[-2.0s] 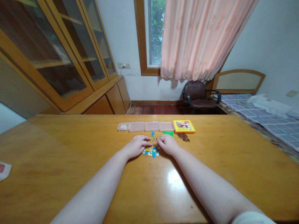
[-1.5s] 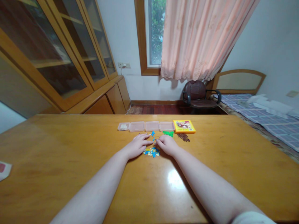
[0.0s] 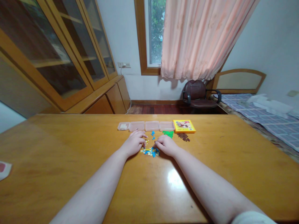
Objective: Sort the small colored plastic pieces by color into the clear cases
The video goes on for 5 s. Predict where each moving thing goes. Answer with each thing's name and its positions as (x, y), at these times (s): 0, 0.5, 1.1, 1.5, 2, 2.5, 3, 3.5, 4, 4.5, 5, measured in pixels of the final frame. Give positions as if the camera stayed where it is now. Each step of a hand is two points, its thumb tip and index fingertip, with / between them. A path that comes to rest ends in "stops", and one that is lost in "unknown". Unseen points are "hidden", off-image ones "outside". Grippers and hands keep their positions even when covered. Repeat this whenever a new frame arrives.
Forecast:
left hand: (141, 143)/(144, 148) (142, 143)/(145, 148) (142, 144)/(144, 149) (142, 144)/(145, 149) (142, 144)/(145, 149) (142, 144)/(149, 147) (142, 145)/(150, 147) (146, 146)/(153, 142) (149, 146)/(154, 143) (148, 144)/(152, 139) (150, 145)/(153, 138)
right hand: (155, 142)/(157, 149) (155, 143)/(155, 149) (155, 142)/(155, 148) (154, 143)/(156, 148) (155, 140)/(158, 146) (154, 143)/(155, 148) (156, 139)/(157, 144) (155, 141)/(152, 140) (155, 143)/(152, 142) (158, 139)/(157, 140) (157, 138)/(155, 136)

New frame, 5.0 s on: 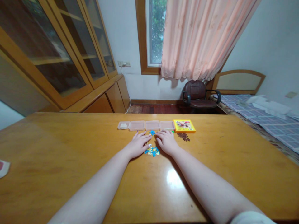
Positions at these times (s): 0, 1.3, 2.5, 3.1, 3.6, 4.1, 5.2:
pile of mixed blue, yellow and white plastic pieces: (152, 151) (154, 145) (152, 146) stops
left hand: (150, 145)/(154, 137) (153, 160)/(162, 155) (149, 146)/(153, 144) (149, 144)/(153, 142) (148, 144)/(152, 142) stops
right hand: (157, 138)/(155, 135) (157, 137)/(159, 143) (158, 139)/(155, 139) (158, 139)/(155, 138) (157, 143)/(153, 144) (158, 144)/(154, 144) (156, 144)/(151, 143)

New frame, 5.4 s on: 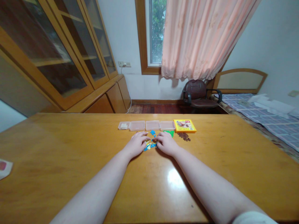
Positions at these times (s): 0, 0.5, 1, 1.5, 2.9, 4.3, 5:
left hand: (146, 142)/(151, 140) (147, 142)/(152, 138) (150, 143)/(153, 136) (149, 142)/(152, 140) (152, 143)/(154, 138) (148, 145)/(155, 143) (149, 145)/(154, 142)
right hand: (158, 142)/(153, 141) (157, 142)/(153, 140) (158, 141)/(155, 139) (157, 142)/(154, 141) (153, 142)/(153, 138) (158, 136)/(159, 144) (157, 137)/(158, 143)

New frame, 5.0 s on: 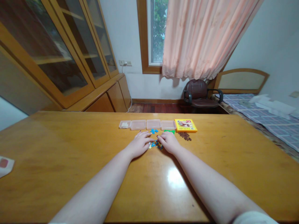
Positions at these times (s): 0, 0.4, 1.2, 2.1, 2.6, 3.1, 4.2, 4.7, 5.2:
right hand: (158, 137)/(159, 143) (157, 137)/(158, 142) (157, 137)/(159, 143) (156, 139)/(157, 143) (156, 141)/(154, 140) (157, 140)/(154, 140) (155, 144)/(153, 137) (158, 137)/(158, 144) (158, 137)/(157, 142)

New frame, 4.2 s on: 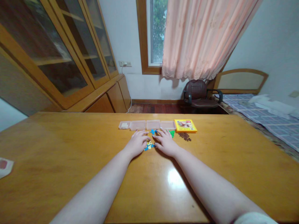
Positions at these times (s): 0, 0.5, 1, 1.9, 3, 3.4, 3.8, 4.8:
right hand: (155, 144)/(153, 137) (158, 137)/(157, 144) (158, 137)/(157, 142) (157, 138)/(155, 139) (157, 137)/(157, 141) (156, 140)/(154, 142) (156, 139)/(156, 145) (156, 140)/(155, 142)

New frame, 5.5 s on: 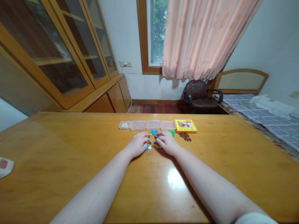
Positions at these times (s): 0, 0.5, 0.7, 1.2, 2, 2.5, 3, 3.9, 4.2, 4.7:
right hand: (156, 140)/(154, 142) (156, 139)/(155, 142) (156, 140)/(155, 142) (156, 138)/(155, 139) (155, 142)/(154, 143) (157, 138)/(155, 139) (153, 147)/(150, 145) (158, 136)/(160, 143) (157, 139)/(160, 148) (157, 140)/(159, 148)

